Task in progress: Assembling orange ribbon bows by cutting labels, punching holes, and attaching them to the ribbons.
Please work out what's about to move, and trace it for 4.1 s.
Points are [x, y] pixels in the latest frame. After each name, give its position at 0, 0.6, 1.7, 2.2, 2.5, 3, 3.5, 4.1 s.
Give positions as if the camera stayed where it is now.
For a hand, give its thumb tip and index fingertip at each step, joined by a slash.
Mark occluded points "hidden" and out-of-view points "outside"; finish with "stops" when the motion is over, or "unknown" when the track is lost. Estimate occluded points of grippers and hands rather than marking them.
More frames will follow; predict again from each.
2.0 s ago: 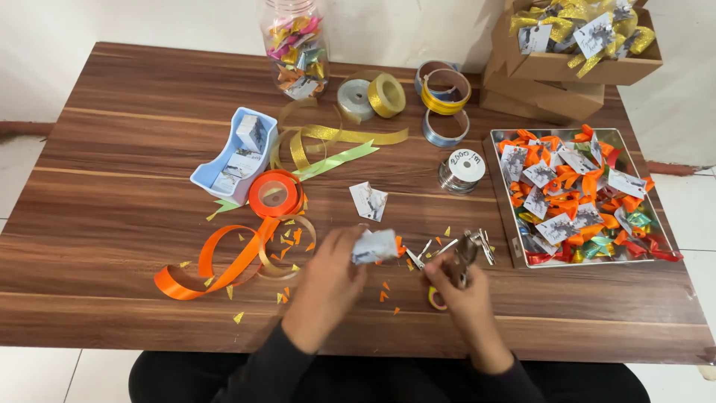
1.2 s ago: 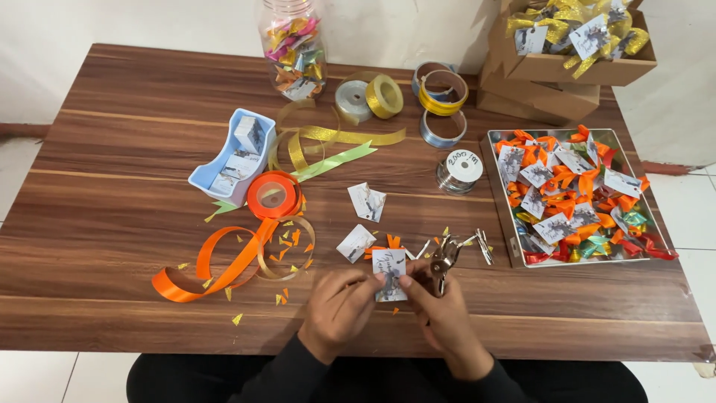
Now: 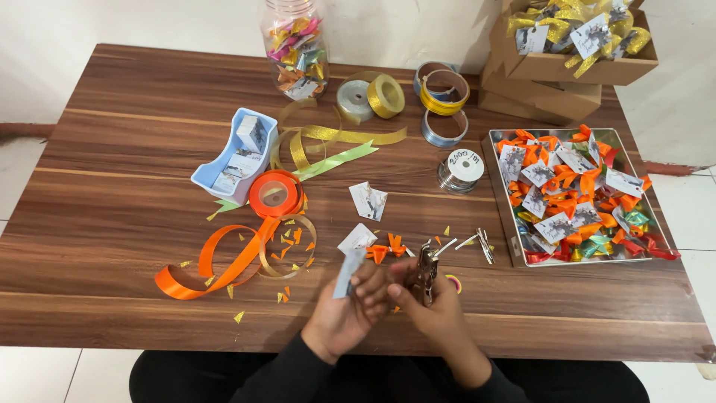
metal hole punch: [426, 272] [420, 248] [388, 277] [387, 277] [387, 278] [390, 280] [390, 284] [389, 273]
printed paper label: [349, 272] [386, 281] [362, 247] [362, 247] [364, 247] [370, 248] [371, 253] [373, 244]
left hand: [362, 254]/[353, 285] [388, 279]/[386, 289] [361, 256]/[356, 275] [361, 255]/[356, 276] [363, 256]/[362, 272] [369, 259]/[366, 274] [398, 279]/[382, 271] [402, 289]/[388, 284]
right hand: [392, 288]/[393, 271] [402, 260]/[401, 249] [376, 298]/[383, 302] [371, 297]/[396, 306] [371, 296]/[399, 307] [377, 293]/[387, 302] [389, 295]/[387, 297] [391, 293]/[396, 297]

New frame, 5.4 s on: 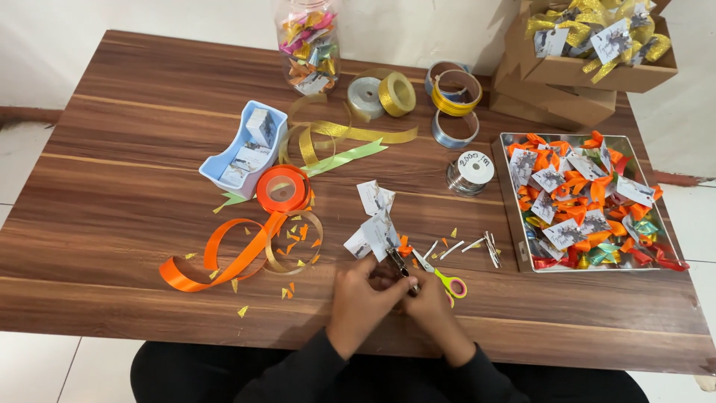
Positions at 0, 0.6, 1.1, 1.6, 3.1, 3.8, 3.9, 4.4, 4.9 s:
metal hole punch: [402, 269] [410, 269] [448, 257] [451, 263] [449, 252] [457, 265] [458, 262] [425, 254] [397, 287]
printed paper label: [380, 235] [388, 236] [375, 196] stops
printed paper label: hidden hidden [364, 240] [365, 238] [403, 274] [393, 275] [391, 272] [392, 281] [362, 243]
left hand: [413, 281]/[396, 275] [380, 249]/[375, 265] [366, 201]/[361, 208] [365, 257]/[351, 233] [393, 281]/[375, 246] [377, 290]/[381, 293] [382, 287]/[380, 298] [391, 286]/[383, 267] [360, 250]/[342, 242]
right hand: [392, 289]/[382, 277] [392, 278]/[416, 292] [426, 277]/[431, 273] [431, 277]/[434, 276] [415, 271]/[422, 265] [419, 281]/[419, 274] [421, 279]/[421, 271] [408, 266]/[411, 251] [386, 305]/[394, 310]

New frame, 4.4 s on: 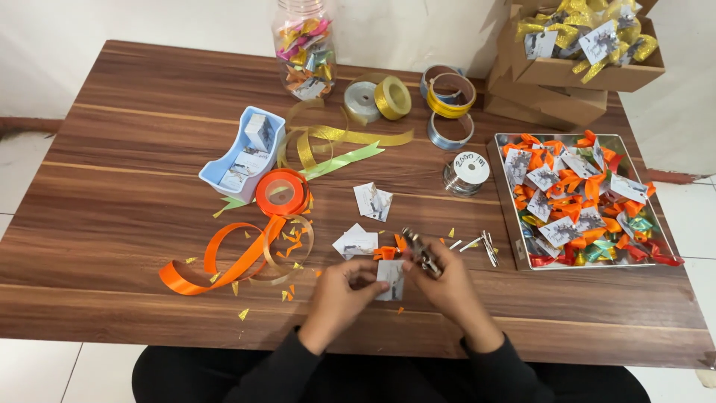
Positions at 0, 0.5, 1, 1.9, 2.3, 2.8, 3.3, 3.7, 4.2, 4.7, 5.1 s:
metal hole punch: [422, 253] [394, 287] [393, 283] [404, 279] [431, 270] [434, 271] [440, 266] [436, 254] [437, 252] [426, 253] [433, 253]
printed paper label: [389, 280] [358, 242] [361, 245] [360, 231] [367, 195] stops
printed paper label: hidden hidden hidden hidden [362, 241] [364, 241] [372, 244] [399, 276] [403, 267] [395, 262] [400, 267]
printed paper label: hidden hidden hidden hidden hidden hidden hidden hidden [380, 259] [385, 291] [384, 294]
left hand: [389, 285]/[381, 267] [357, 250]/[339, 242] [365, 254]/[346, 241] [362, 240]/[345, 229] [357, 201]/[354, 195] [359, 256]/[363, 227] [375, 260]/[367, 219] [394, 288]/[390, 271] [380, 270]/[360, 237] [389, 275]/[390, 276] [387, 273]/[391, 277]
right hand: [405, 265]/[407, 251] [385, 305]/[392, 309] [378, 301]/[391, 304] [388, 298]/[401, 298] [412, 286]/[422, 290] [414, 286]/[422, 291] [411, 283]/[415, 278] [407, 272]/[407, 256] [409, 270]/[420, 255] [400, 276]/[410, 251] [406, 276]/[412, 256]

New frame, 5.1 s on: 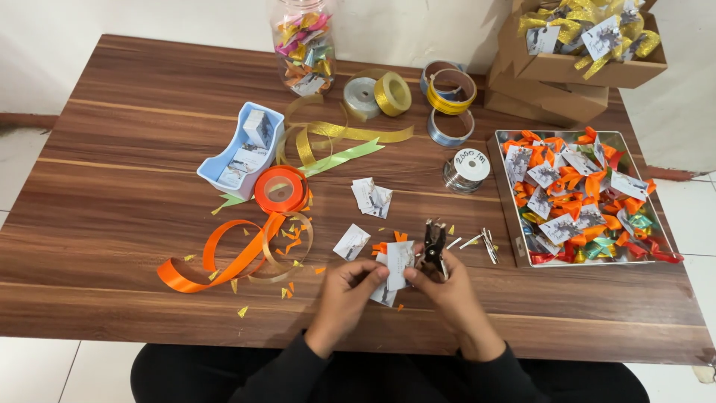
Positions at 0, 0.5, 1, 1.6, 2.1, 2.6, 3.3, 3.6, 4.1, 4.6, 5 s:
metal hole punch: [433, 250] [428, 250] [427, 247] [397, 280] [396, 280] [395, 280] [398, 275] [406, 276] [429, 270] [411, 274] [404, 278]
printed paper label: [399, 264] [393, 262] [374, 247] [368, 239] [369, 240] [370, 241] [372, 240] [365, 228] [363, 194] stops
printed paper label: [384, 291] [369, 279] [342, 263] [333, 260] [333, 260] [334, 262] [336, 263] [331, 249] [344, 196] [365, 223] [371, 236]
printed paper label: hidden hidden hidden hidden hidden hidden hidden hidden hidden [348, 238] [350, 255]
left hand: [387, 270]/[391, 274] [369, 271]/[386, 263] [363, 255]/[358, 250] [356, 250]/[344, 249] [358, 251]/[344, 252] [358, 252]/[345, 252] [361, 253]/[348, 252] [354, 239]/[344, 238] [355, 196]/[349, 197] [359, 238]/[342, 210] [365, 247]/[358, 244]
right hand: [405, 273]/[412, 253] [403, 270]/[409, 251] [407, 262]/[409, 258] [384, 295]/[388, 296] [383, 294]/[389, 296] [380, 292]/[388, 296] [382, 289]/[385, 284] [389, 294]/[398, 292] [414, 285]/[421, 288] [396, 290]/[405, 295] [390, 293]/[395, 293]

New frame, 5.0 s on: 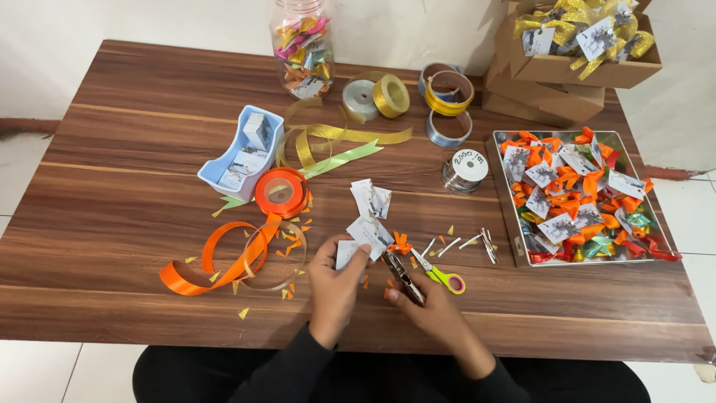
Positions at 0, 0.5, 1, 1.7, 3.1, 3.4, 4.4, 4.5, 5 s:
metal hole punch: [403, 278] [405, 277] [406, 275] [429, 267] [413, 282] [407, 285] [406, 280] [405, 279] [410, 277]
printed paper label: [370, 235] [378, 238] [380, 238] [360, 197] stops
printed paper label: [349, 254] [354, 256] [356, 256] [342, 209] [359, 234] [371, 238] [376, 246] [377, 246] [372, 226]
left hand: [364, 246]/[358, 243] [372, 249]/[366, 246] [374, 250]/[369, 245] [355, 206]/[350, 212] [357, 241]/[356, 242] [361, 247]/[356, 242] [367, 252]/[364, 249] [367, 252]/[363, 247] [361, 229]/[362, 231]
right hand: [390, 292]/[394, 292] [390, 289]/[397, 295] [388, 286]/[401, 298] [412, 280]/[419, 285] [397, 300]/[401, 296] [389, 305]/[400, 303] [385, 295]/[404, 302] [386, 294]/[405, 301] [392, 293]/[405, 295]

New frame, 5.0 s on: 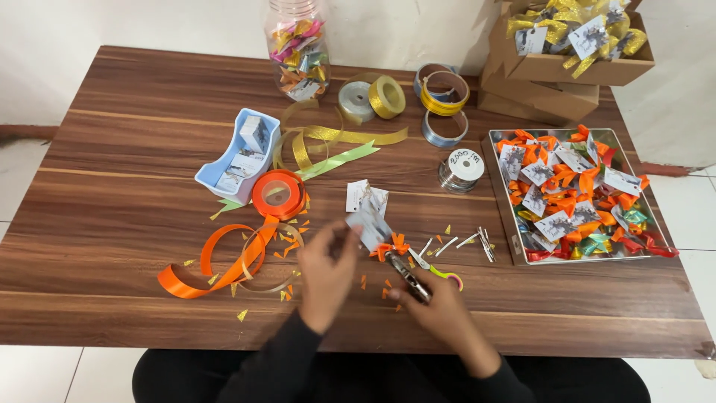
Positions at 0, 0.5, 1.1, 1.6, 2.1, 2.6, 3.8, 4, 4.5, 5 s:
metal hole punch: [408, 278] [436, 274] [436, 275] [432, 275] [430, 277] [423, 279] [443, 246] [431, 244] [406, 284] [401, 280]
printed paper label: [369, 227] [359, 194] stops
thin stack of printed paper labels: [349, 240] [349, 240] [355, 242] [350, 239] [349, 242] [360, 219] [389, 265] [387, 270] [358, 245] [370, 249]
left hand: [358, 230]/[359, 232] [348, 193]/[336, 199] [369, 259]/[337, 237] [338, 256]/[339, 228] [331, 257]/[342, 236] [354, 219]/[364, 226] [359, 260]/[380, 249] [387, 271]/[383, 279] [361, 247]/[361, 253] [371, 254]/[369, 262]
right hand: [390, 293]/[403, 295] [416, 286]/[424, 289] [417, 287]/[423, 290] [414, 288]/[422, 290] [413, 291]/[418, 292] [404, 295]/[411, 296] [410, 266]/[415, 256] [407, 266]/[411, 256] [390, 303]/[399, 304] [388, 292]/[394, 295]

